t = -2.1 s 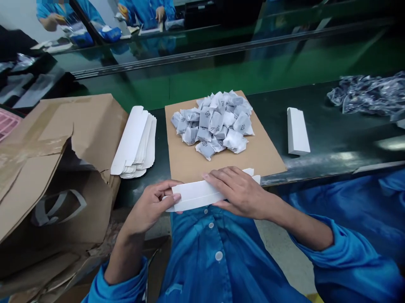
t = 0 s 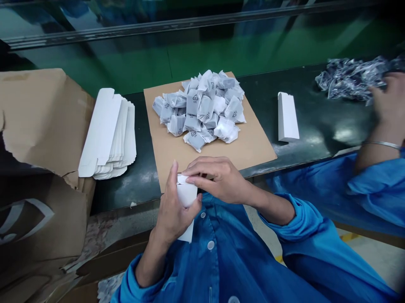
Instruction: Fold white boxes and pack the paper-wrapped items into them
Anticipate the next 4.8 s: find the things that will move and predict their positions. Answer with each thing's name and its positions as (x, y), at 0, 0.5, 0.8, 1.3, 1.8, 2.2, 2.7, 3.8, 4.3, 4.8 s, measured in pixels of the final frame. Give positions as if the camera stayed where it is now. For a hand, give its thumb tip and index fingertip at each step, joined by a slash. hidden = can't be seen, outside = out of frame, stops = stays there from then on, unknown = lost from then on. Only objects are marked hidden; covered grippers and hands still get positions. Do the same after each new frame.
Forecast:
white cardboard box: (186, 206) (186, 209) (187, 210) (178, 168) (155, 186) (144, 187) (142, 190) (168, 188) (167, 193) (171, 201)
paper-wrapped gray item: (194, 141) (194, 141) (194, 141) (194, 141) (194, 141) hidden hidden (202, 174) (196, 177) hidden
left hand: (200, 193)/(172, 162) (197, 194)/(177, 164) (198, 193)/(178, 164) (175, 171)/(143, 150) (161, 186)/(158, 175) (155, 192)/(138, 178) (150, 194)/(132, 179) (176, 194)/(171, 176) (180, 192)/(190, 175) (198, 182)/(194, 161)
right hand: (187, 179)/(181, 179) (190, 190)/(182, 188) (190, 187)/(181, 187) (197, 184)/(185, 164) (198, 160)/(185, 154) (188, 141)/(185, 144) unknown

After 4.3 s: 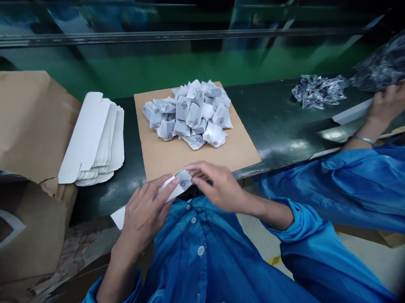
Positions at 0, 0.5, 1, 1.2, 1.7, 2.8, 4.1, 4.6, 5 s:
white cardboard box: (155, 197) (158, 204) (272, 129) (280, 124) (280, 124) hidden hidden hidden hidden
white cardboard box: (83, 137) (83, 137) (83, 137) (81, 131) (151, 157) (172, 172) (168, 187) (162, 183) (165, 187)
left hand: (169, 196)/(178, 178) (186, 185)/(181, 164) (102, 146)/(82, 131) (83, 144)/(89, 148) (162, 200)/(141, 182) (144, 177)/(146, 173) (180, 178)/(171, 163) (178, 178)/(151, 148) (180, 180)/(160, 151)
right hand: (194, 179)/(182, 167) (193, 182)/(187, 161) (282, 106)/(278, 97) (271, 98)/(273, 89) (151, 163)/(150, 152) (186, 178)/(172, 162) (165, 155)/(169, 156) (164, 168)/(154, 166) (171, 172)/(160, 170)

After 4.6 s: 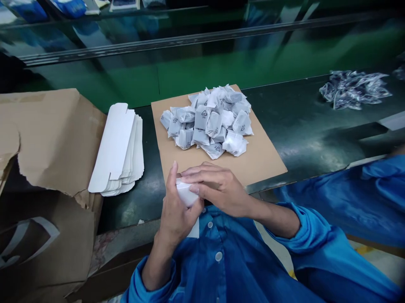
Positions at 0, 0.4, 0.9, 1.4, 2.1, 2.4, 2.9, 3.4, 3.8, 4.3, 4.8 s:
white cardboard box: (189, 205) (190, 208) (186, 178) (185, 184) (170, 189) (170, 193) (174, 194) (179, 195) (171, 198) (178, 191) (289, 131)
white cardboard box: (111, 147) (111, 147) (111, 147) (111, 147) (111, 147) (111, 147) (111, 147) (111, 147) (111, 147) (111, 147) (109, 138)
paper-wrapped gray item: hidden hidden hidden (217, 96) (219, 173) (224, 161) (209, 180) (211, 182) (207, 175) hidden hidden
left hand: (201, 193)/(174, 163) (202, 195)/(182, 165) (178, 174)/(155, 155) (195, 188)/(193, 171) (175, 194)/(174, 173) (178, 198)/(176, 177) (185, 197)/(182, 176) (189, 199)/(190, 177) (190, 192)/(209, 186) (207, 185)/(211, 177) (119, 155)/(116, 149)
right hand: (190, 187)/(179, 185) (195, 189)/(183, 187) (199, 194)/(188, 175) (228, 100)/(217, 101) (233, 170)/(220, 163) (226, 174)/(224, 159) (217, 185)/(207, 175) (217, 182)/(205, 167) (212, 173)/(206, 167) (207, 175)/(199, 161) (295, 94)/(295, 91)

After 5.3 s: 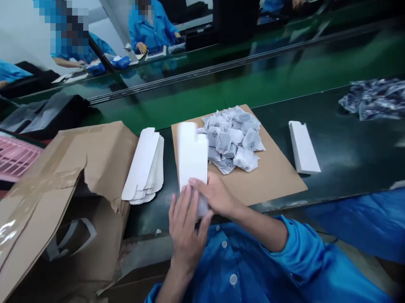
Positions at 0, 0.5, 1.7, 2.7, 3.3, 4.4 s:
white cardboard box: (193, 167) (220, 201) (225, 199) (203, 207) (203, 208) (193, 195)
left hand: (194, 209)/(183, 192) (191, 201)/(193, 196) (198, 201)/(198, 198) (211, 203)/(203, 189) (216, 205)/(187, 178) (179, 177)/(168, 170)
right hand: (190, 182)/(187, 177) (223, 213)/(215, 184) (229, 209)/(220, 189) (216, 171)/(209, 174) (201, 192)/(202, 189) (196, 155)/(197, 152)

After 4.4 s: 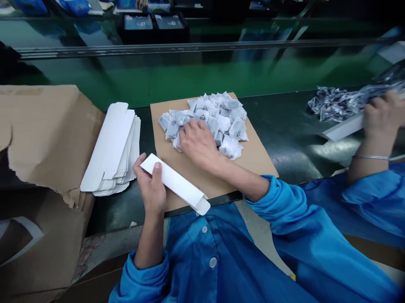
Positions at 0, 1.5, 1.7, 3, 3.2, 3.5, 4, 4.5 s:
white cardboard box: (175, 183) (174, 200) (172, 197) (262, 149) (273, 143) stops
white cardboard box: (107, 146) (107, 146) (107, 146) (107, 146) (102, 132) (185, 144) (204, 189) (210, 187)
paper-wrapped gray item: (179, 141) (207, 187) (205, 180) hidden hidden hidden hidden hidden
left hand: (160, 163)/(146, 155) (180, 206)/(180, 186) (186, 203)/(193, 184) (120, 159)/(110, 149) (100, 154)/(97, 150) (166, 184)/(160, 167) (171, 184)/(171, 185) (180, 192)/(182, 187)
right hand: (180, 140)/(181, 137) (211, 190)/(206, 179) (208, 189)/(205, 177) unknown

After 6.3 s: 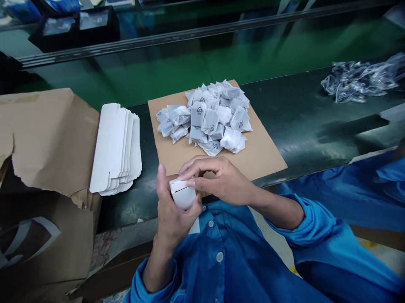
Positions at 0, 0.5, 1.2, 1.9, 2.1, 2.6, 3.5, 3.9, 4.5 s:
white cardboard box: (185, 202) (189, 210) (176, 185) (173, 192) (174, 197) (180, 202) (217, 173) (286, 130) (286, 130)
white cardboard box: (107, 147) (107, 147) (107, 147) (107, 147) (107, 147) (107, 147) (107, 147) (107, 140) (201, 198)
paper-wrapped gray item: (180, 114) (180, 114) (175, 115) (216, 168) (214, 166) (217, 192) hidden hidden hidden
left hand: (200, 193)/(159, 166) (199, 198)/(178, 169) (152, 164)/(140, 157) (185, 202)/(186, 180) (183, 205)/(185, 184) (190, 205)/(189, 185) (190, 182)/(177, 157) (119, 159)/(117, 155) (169, 194)/(157, 181)
right hand: (187, 182)/(181, 183) (190, 200)/(180, 192) (178, 111)/(169, 112) (216, 175)/(216, 157) (219, 175)/(217, 159) (221, 199)/(211, 186) (238, 155)/(234, 140) (266, 115)/(264, 101) (208, 202)/(202, 192)

